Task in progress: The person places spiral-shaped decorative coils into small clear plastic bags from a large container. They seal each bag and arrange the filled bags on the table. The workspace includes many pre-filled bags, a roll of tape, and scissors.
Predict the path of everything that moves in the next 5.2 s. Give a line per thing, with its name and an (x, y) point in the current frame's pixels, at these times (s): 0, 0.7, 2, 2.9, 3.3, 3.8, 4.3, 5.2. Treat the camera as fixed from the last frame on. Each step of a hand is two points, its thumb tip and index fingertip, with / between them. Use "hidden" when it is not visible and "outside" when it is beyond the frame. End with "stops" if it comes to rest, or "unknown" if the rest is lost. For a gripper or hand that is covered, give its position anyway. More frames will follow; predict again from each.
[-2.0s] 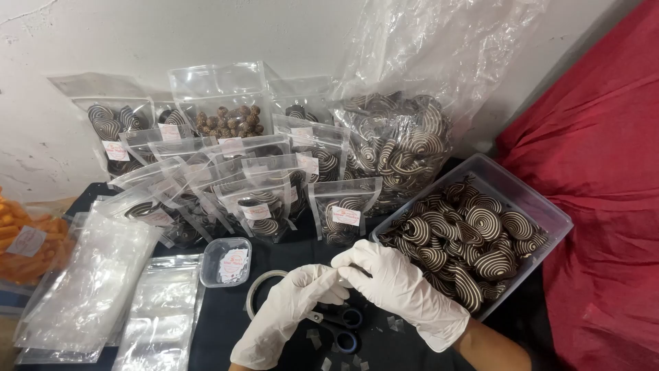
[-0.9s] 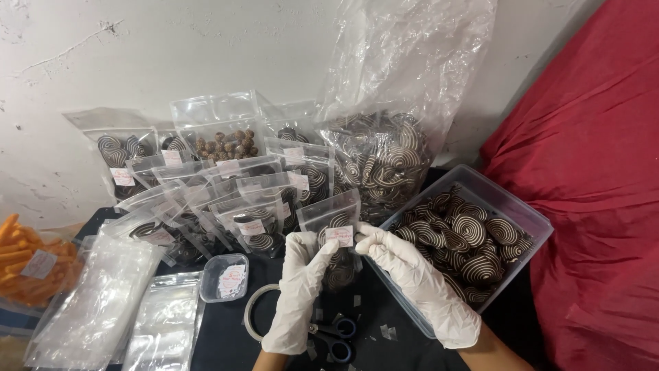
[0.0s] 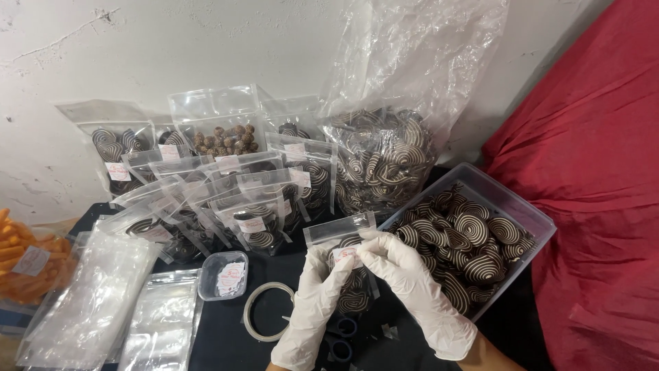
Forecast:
labeled clear pouch of spiral pieces: (346, 264) (346, 266) (345, 267) (345, 268) (347, 271) (347, 270) (329, 224) (308, 206)
left hand: (349, 257)/(344, 244) (351, 259)/(345, 247) (353, 263)/(334, 242) (353, 258)/(331, 239) (357, 265)/(334, 241) (330, 256)/(329, 237) (292, 252)/(279, 232) (307, 247)/(300, 228)
right hand: (364, 255)/(360, 254) (365, 256)/(366, 253) (366, 255)/(365, 252) (366, 255)/(364, 252) (363, 260)/(364, 229) (375, 248)/(360, 238) (359, 215)/(349, 203) (335, 232)/(319, 224)

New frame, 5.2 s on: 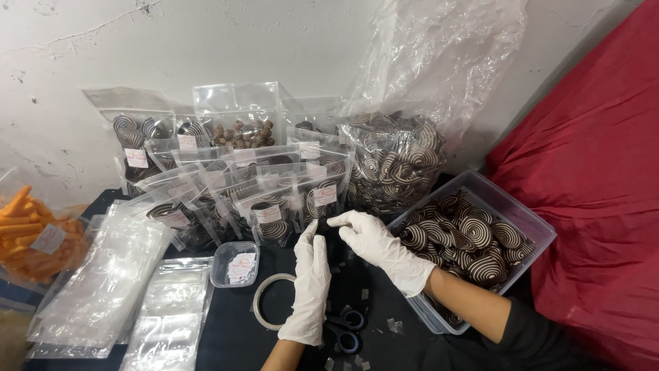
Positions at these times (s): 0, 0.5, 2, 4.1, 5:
left hand: (318, 242)/(312, 224) (378, 272)/(367, 266) (410, 307)/(398, 283) (434, 334)/(414, 350) (374, 341)/(366, 344)
right hand: (345, 229)/(330, 221) (383, 224)/(339, 221) (416, 243)/(391, 217) (413, 233)/(383, 219) (436, 230)/(403, 214)

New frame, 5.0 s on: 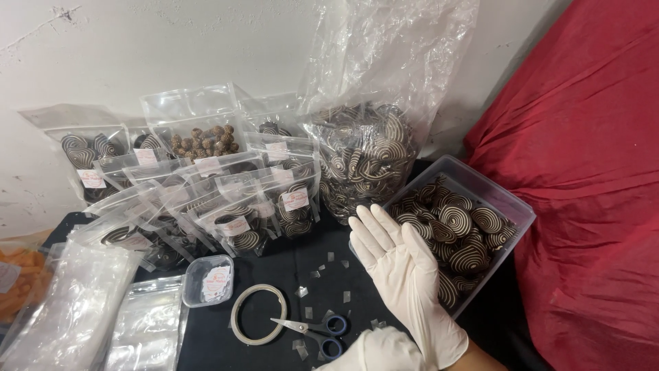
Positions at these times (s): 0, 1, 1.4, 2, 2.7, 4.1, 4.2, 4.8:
empty clear zip pouch: (147, 327) (147, 327) (147, 327) (147, 327) (147, 327) (211, 310) (216, 309) (338, 297)
left hand: (368, 331)/(359, 336) (378, 299)/(381, 305) (284, 247)/(320, 222) (311, 264)/(332, 237) (294, 257)/(315, 236) unknown
right hand: (406, 225)/(372, 209) (384, 239)/(352, 226) (330, 279)/(318, 265) (314, 318)/(316, 330) (290, 352)/(290, 353) (317, 304)/(310, 293) (335, 285)/(335, 253) (371, 250)/(362, 220)

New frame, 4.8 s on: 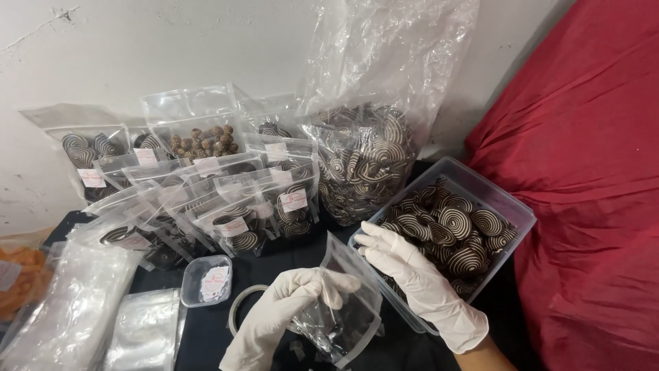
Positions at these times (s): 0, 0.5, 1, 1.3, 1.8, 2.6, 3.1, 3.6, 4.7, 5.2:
empty clear zip pouch: (338, 304) (339, 264) (346, 260) (341, 255) (336, 266) (331, 270) (333, 270) (333, 268) (327, 265) (325, 265)
left hand: (322, 285)/(336, 307) (306, 257)/(305, 266) (329, 257)/(316, 261) (302, 245)/(290, 239) (382, 281)/(359, 241) (361, 275)/(362, 271) (368, 277)/(352, 277) (354, 277)/(349, 253) (351, 271)/(357, 279) (355, 273)/(346, 276)
right hand: (372, 254)/(363, 224) (382, 242)/(379, 225) (382, 244)/(377, 235) (397, 237)/(394, 227) (374, 253)/(366, 240) (355, 267)/(354, 255) (360, 264)/(352, 262) (365, 268)/(355, 245) (361, 267)/(357, 257) (360, 268)/(354, 253)

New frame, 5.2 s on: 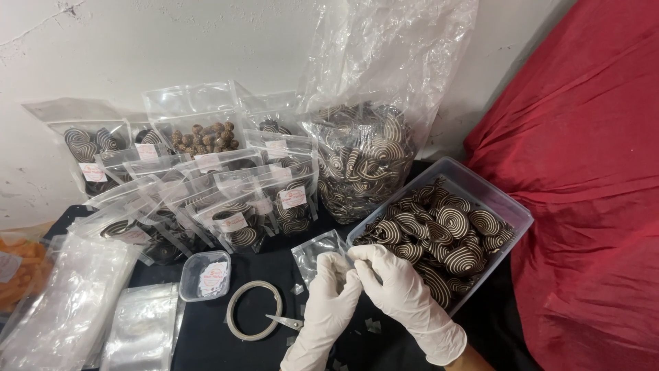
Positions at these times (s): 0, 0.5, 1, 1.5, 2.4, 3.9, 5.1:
empty clear zip pouch: (324, 260) (316, 266) (321, 270) (313, 272) (357, 235) (305, 209) (357, 214)
left hand: (354, 269)/(345, 272) (380, 298)/(340, 244) (363, 271)/(337, 235) (357, 272)/(353, 246) (306, 242)/(306, 226) (311, 250)/(316, 248) (333, 263)/(341, 269)
right hand: (359, 264)/(354, 249) (374, 261)/(354, 242) (378, 250)/(372, 242) (342, 291)/(339, 281) (390, 250)/(373, 228) (432, 238)/(412, 227) (369, 267)/(371, 281)

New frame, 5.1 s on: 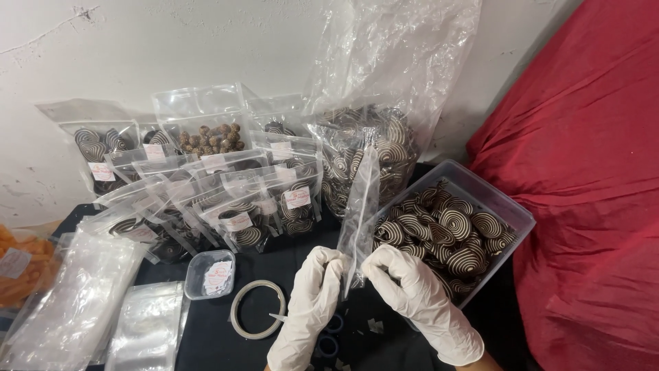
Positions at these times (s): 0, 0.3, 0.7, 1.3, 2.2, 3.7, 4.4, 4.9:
empty clear zip pouch: (359, 214) (357, 226) (349, 223) (350, 271) (345, 271) (359, 288) (376, 255) (379, 251)
left hand: (335, 262)/(343, 268) (342, 278)/(342, 286) (331, 269)/(341, 286) (356, 303)/(340, 287) (367, 279)/(375, 286) (362, 286)/(366, 294) (368, 292)/(349, 245) (377, 298)/(354, 253)
right hand: (370, 267)/(372, 280) (370, 272)/(374, 287) (375, 273)/(371, 278) (389, 273)/(382, 279) (377, 272)/(386, 301) (382, 279)/(392, 293) (398, 269)/(398, 266) (359, 291)/(360, 296)

